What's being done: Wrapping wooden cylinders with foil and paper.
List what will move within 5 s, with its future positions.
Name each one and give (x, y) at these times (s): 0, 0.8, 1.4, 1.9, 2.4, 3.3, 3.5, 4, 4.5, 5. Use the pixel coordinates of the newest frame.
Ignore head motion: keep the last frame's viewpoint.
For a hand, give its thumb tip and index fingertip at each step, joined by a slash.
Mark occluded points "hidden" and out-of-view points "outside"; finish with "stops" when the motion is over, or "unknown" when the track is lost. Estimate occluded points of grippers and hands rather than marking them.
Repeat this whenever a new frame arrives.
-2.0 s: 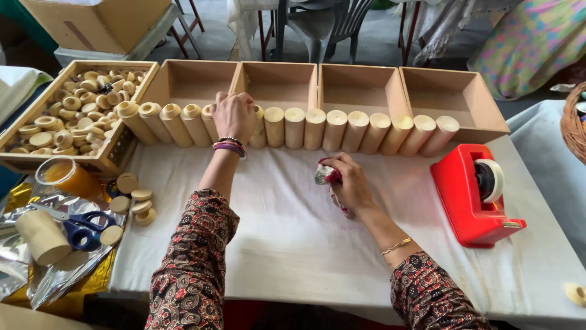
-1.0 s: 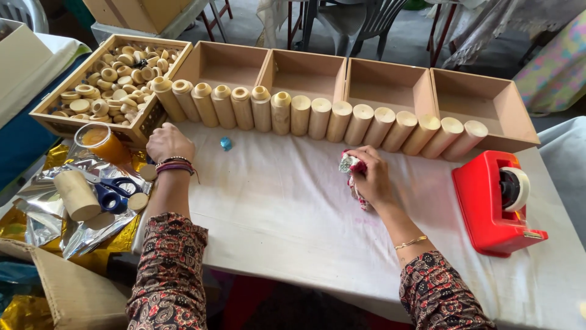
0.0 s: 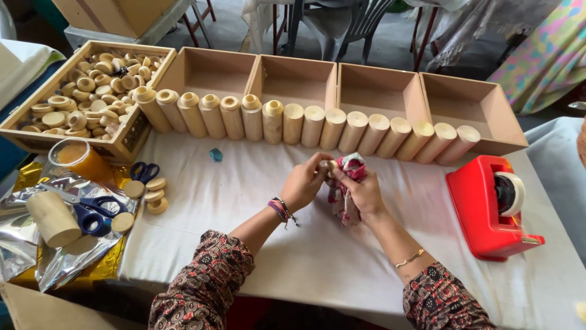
red and white patterned cloth: (347, 182) (321, 198) (327, 203) (323, 202) (332, 204) (323, 197) (335, 206) (334, 199) (355, 184) (346, 186)
small round wooden cap: (330, 166) hidden hidden hidden hidden (321, 170) (322, 178) (330, 171) (337, 164) (292, 111)
small round wooden cap: hidden (249, 164) (249, 164) (249, 164) (249, 164) (249, 164) (249, 164) (249, 164) (249, 164) (280, 160)
left hand: (327, 168)/(331, 159) (316, 163)/(329, 154) (318, 162)/(336, 155) (319, 169)/(335, 160) (320, 170)/(337, 160) (319, 170)/(332, 174) (321, 176)/(335, 170) (322, 164)/(338, 162) (332, 166)/(331, 157) (288, 125)/(295, 117)
right hand: (335, 170)/(333, 169) (324, 205)/(314, 181) (318, 202)/(319, 183) (323, 204)/(321, 181) (322, 203)/(322, 183) (327, 200)/(325, 176) (328, 203)/(328, 182) (334, 196)/(326, 178) (352, 167)/(346, 164) (342, 173)/(342, 169)

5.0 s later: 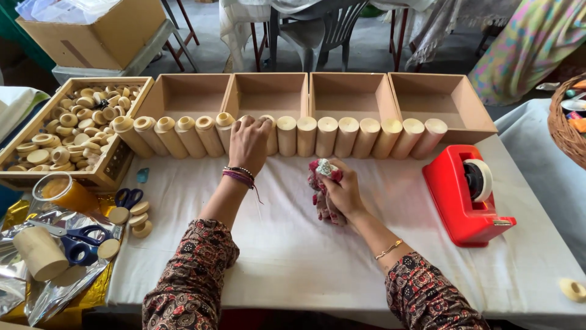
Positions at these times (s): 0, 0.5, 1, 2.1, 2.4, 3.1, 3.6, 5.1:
red and white patterned cloth: (325, 185) (323, 185) (329, 181) (324, 188) (332, 184) (344, 175) (333, 183) (325, 207)
small round wooden cap: (258, 167) (288, 160) (318, 154) (313, 154) (316, 155) (334, 171) (321, 162) hidden
left hand: (264, 133)/(270, 124) (243, 181)/(231, 171) (322, 160)/(324, 149) (316, 161)/(313, 149) (319, 161)/(320, 152) (337, 180)/(336, 164) (327, 172)/(325, 158) (311, 183)/(318, 164)
right hand: (320, 173)/(320, 170) (318, 173)/(318, 168) (328, 169)/(326, 158) (322, 182)/(316, 170) (328, 174)/(326, 166) (341, 171)/(338, 160) (330, 172)/(330, 163) (320, 193)/(315, 181)

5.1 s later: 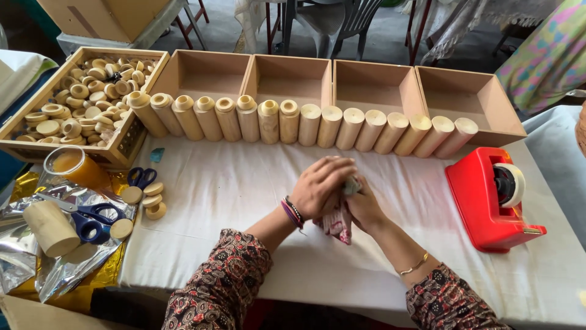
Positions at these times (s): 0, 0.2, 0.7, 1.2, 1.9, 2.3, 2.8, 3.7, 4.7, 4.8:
red and white patterned cloth: (342, 204) (334, 196) (338, 192) (347, 193) (345, 193) (346, 191) (346, 190) (342, 190) (343, 183) (344, 183)
left hand: (335, 179)/(344, 159) (331, 178)/(342, 158) (340, 175)/(347, 161) (333, 174)/(347, 158) (336, 171)/(346, 158) (331, 167)/(342, 154) (328, 164)/(343, 154) (333, 160)/(346, 165) (315, 112)/(316, 97) (310, 103)/(317, 86)
right hand: (338, 189)/(333, 175) (331, 192)/(323, 178) (331, 191)/(327, 181) (340, 189)/(332, 183) (334, 187)/(332, 173) (339, 185)/(335, 178) (338, 188)/(334, 184) (344, 182)/(341, 170) (337, 175)/(339, 164) (336, 177)/(340, 164)

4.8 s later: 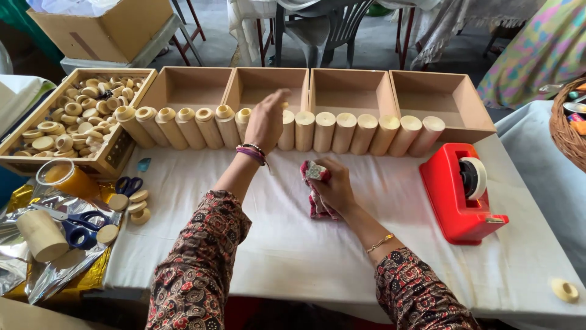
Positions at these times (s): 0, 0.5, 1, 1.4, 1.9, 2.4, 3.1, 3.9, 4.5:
small round wooden cap: (138, 196) (138, 196) (138, 196) (138, 196) (215, 177) (309, 154) (297, 158) hidden hidden
left hand: (281, 109)/(286, 93) (280, 134)/(290, 112) (150, 186)/(142, 185) (184, 176)/(175, 167) (146, 194)/(137, 183) (310, 152)/(313, 145) (308, 163)/(309, 139) (305, 162)/(322, 159) (306, 167)/(312, 144)
right hand: (309, 178)/(312, 165) (310, 178)/(313, 164) (309, 181)/(309, 170) (311, 177)/(312, 165) (311, 176)/(312, 164) (315, 175)/(318, 158) (317, 179)/(311, 165) (317, 175)/(322, 156) (324, 185)/(312, 173)

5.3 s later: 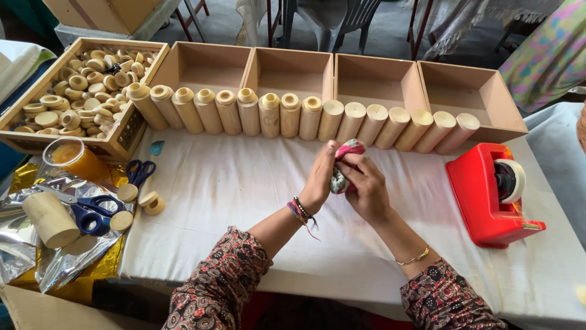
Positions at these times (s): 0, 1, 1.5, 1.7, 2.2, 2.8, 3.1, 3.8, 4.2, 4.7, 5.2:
red and white patterned cloth: (343, 167) (344, 181) (349, 186) (353, 166) (344, 176) (350, 184) (355, 176) (364, 176) (358, 177) (345, 173) (346, 173)
small round wooden cap: hidden hidden hidden (338, 153) hidden hidden hidden (349, 153) (337, 154) (342, 97) (337, 102)
left hand: (331, 146)/(348, 150) (334, 152)/(344, 132) (339, 157)/(341, 130) (340, 151)/(355, 144) (336, 143)/(363, 151) (341, 151)/(343, 126) (345, 154)/(350, 137) (354, 158)/(352, 131) (348, 159)/(349, 150) (342, 95)/(342, 89) (345, 94)/(347, 80)
right hand: (343, 178)/(336, 161) (348, 178)/(339, 161) (343, 180)/(335, 165) (350, 174)/(348, 157) (351, 183)/(340, 165) (355, 180)/(345, 162) (350, 169)/(347, 156) (355, 166)/(350, 161) (355, 165)/(348, 156) (351, 174)/(342, 158) (352, 174)/(341, 159)

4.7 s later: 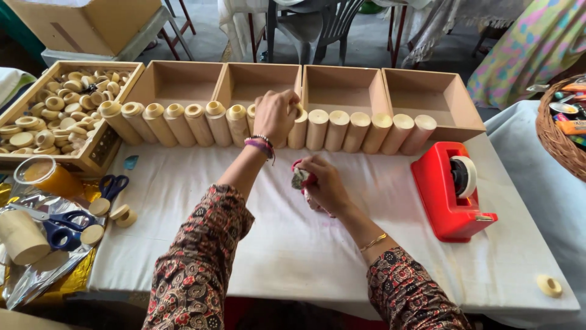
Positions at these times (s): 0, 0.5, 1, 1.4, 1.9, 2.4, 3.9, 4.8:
small round wooden cap: (119, 212) (119, 212) (119, 212) (192, 185) (289, 150) hidden (299, 258) (290, 231)
left hand: (296, 108)/(296, 102) (295, 107)/(296, 95) (92, 189)/(88, 185) (133, 193)/(124, 189) (294, 147)/(298, 146) (297, 161)/(306, 151) (322, 295)/(339, 290) (326, 238)/(340, 232)
right hand: (310, 182)/(299, 167) (310, 182)/(298, 167) (298, 189)/(290, 175) (300, 188)/(291, 174) (302, 165)/(300, 162) (302, 178)/(297, 170) (304, 172)/(305, 166) (300, 167)/(305, 162)

